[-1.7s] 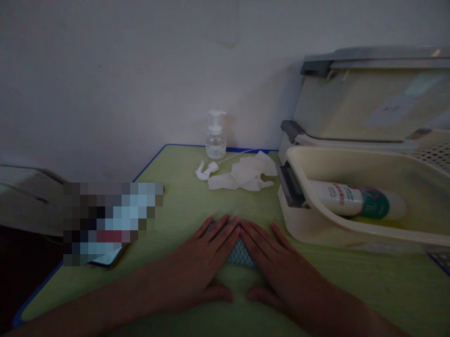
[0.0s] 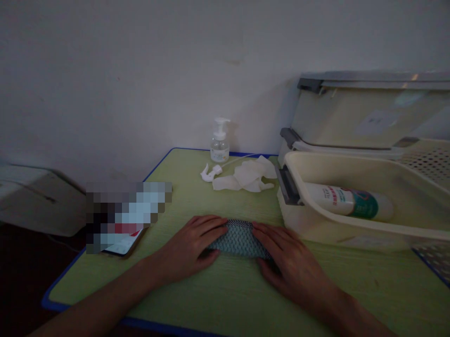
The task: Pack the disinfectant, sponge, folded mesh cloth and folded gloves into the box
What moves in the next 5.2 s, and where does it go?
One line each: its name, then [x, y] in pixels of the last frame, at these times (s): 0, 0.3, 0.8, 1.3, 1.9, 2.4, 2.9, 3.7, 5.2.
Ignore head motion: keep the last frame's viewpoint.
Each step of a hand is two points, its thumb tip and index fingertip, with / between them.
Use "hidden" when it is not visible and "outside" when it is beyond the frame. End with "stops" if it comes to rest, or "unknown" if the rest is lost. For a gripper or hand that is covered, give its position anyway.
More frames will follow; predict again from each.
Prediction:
teal patterned mesh cloth: [239, 239] [239, 238] [246, 252] [234, 240] [235, 249] [244, 267] [244, 253] stops
left hand: [213, 244]/[229, 230] [208, 239]/[227, 228] [227, 260]/[227, 254] [223, 212]/[232, 221] [217, 257]/[248, 242] [224, 301]/[253, 259] [228, 313]/[251, 263] [231, 268]/[241, 262] [236, 265]/[236, 263]
right hand: [265, 254]/[249, 233] [273, 253]/[251, 233] [272, 237]/[270, 245] [242, 265]/[235, 265] [246, 269]/[237, 272] [247, 292]/[239, 285] [248, 238]/[240, 236] [243, 241]/[239, 234] [244, 238]/[239, 231]

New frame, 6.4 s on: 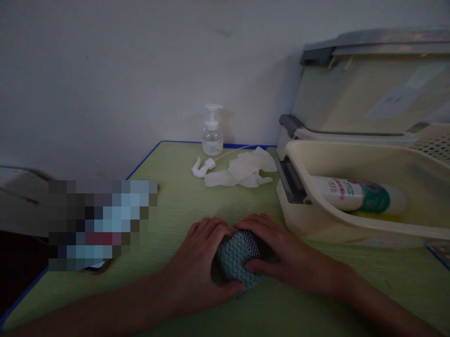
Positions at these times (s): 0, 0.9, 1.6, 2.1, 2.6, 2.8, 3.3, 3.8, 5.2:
teal patterned mesh cloth: [238, 258] [239, 248] [241, 250] [239, 248] [246, 239] [246, 241] [244, 241] [243, 240] [238, 234]
left hand: [235, 280]/[234, 244] [238, 257]/[238, 225] [240, 253]/[244, 224] [238, 248]/[241, 220] [231, 273]/[229, 202] [229, 264]/[225, 202] [229, 262]/[223, 207] [229, 255]/[239, 213] [232, 247]/[245, 215]
right hand: [244, 265]/[234, 232] [242, 250]/[253, 231] [246, 249]/[262, 239] [244, 242]/[259, 228] [253, 231]/[263, 217] [252, 232]/[262, 220] [251, 236]/[260, 222] [249, 235]/[261, 222] [252, 231]/[268, 228]

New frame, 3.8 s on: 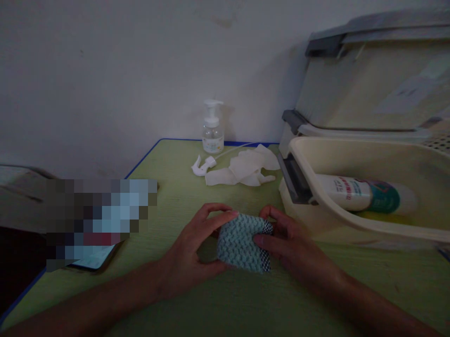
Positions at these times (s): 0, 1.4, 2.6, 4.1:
teal patterned mesh cloth: [244, 242] [239, 235] outside [349, 232]
left hand: [230, 256]/[239, 214] [233, 248]/[246, 215] [403, 199]/[401, 142] [359, 201]/[344, 224]
right hand: [251, 237]/[263, 223] [253, 233]/[271, 229] outside [373, 238]/[342, 221]

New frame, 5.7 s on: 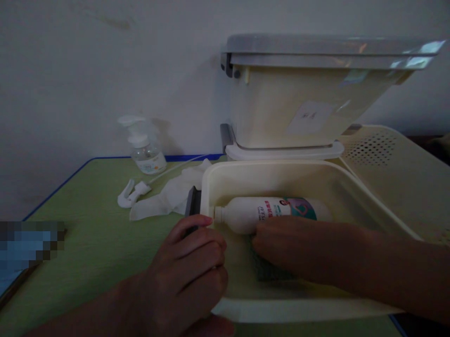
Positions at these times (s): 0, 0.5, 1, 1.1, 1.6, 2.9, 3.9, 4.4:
teal patterned mesh cloth: [267, 265] [267, 262] [268, 258] [261, 257] [267, 257] [267, 257] hidden hidden
white disposable glove: [159, 204] [159, 204] [159, 204] [159, 204] [159, 204] [159, 204] [159, 204] [188, 205]
left hand: [237, 321]/[224, 288] [233, 315]/[222, 288] [235, 309]/[223, 288] [236, 309]/[222, 286] [236, 315]/[222, 290] [234, 312]/[223, 287] [170, 225]/[173, 188] [187, 199]/[193, 197]

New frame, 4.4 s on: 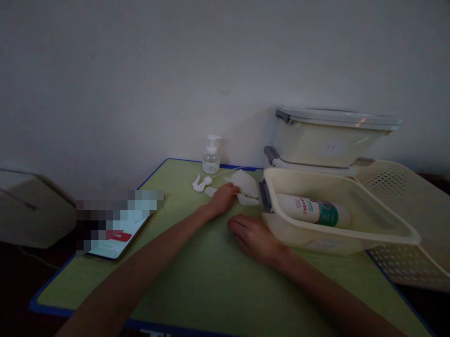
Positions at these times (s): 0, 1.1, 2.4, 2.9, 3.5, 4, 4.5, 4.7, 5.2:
white disposable glove: [240, 198] [218, 229] [243, 253] [238, 249] [220, 236] [222, 233] [224, 233] [224, 235] [223, 246]
white disposable glove: [243, 182] [190, 177] [189, 187] stops
left hand: [238, 195]/[240, 195] [194, 184]/[191, 184] [234, 235]/[227, 229] unknown
right hand: [238, 231]/[231, 233] [231, 241]/[232, 243] [230, 225]/[226, 227] [231, 227]/[230, 231] [235, 220]/[228, 224] [238, 217]/[230, 214] [236, 238]/[228, 219] [239, 222]/[234, 229] [239, 217]/[224, 214]

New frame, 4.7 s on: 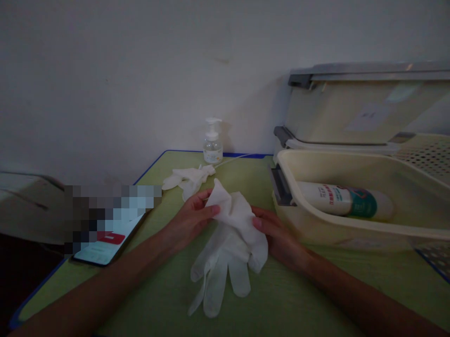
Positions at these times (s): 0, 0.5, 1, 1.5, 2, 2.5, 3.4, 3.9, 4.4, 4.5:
white disposable glove: [230, 239] [231, 252] [222, 248] [212, 196] [229, 123] [227, 247] [231, 244] [227, 238] stops
left hand: [224, 205]/[225, 196] [233, 223]/[244, 216] [230, 208]/[230, 203] [204, 120]/[203, 129] [209, 103]/[211, 103] [189, 286]/[208, 297] [248, 218]/[235, 192] [240, 182]/[238, 178] [249, 180]/[244, 181] [247, 176]/[243, 178]
right hand: [249, 219]/[244, 226] [249, 213]/[230, 208] [231, 229]/[229, 207] [246, 139]/[258, 140] [268, 114]/[271, 111] [248, 308]/[251, 313] outside/[199, 280] outside/[198, 282] outside/[200, 284] outside/[201, 283]

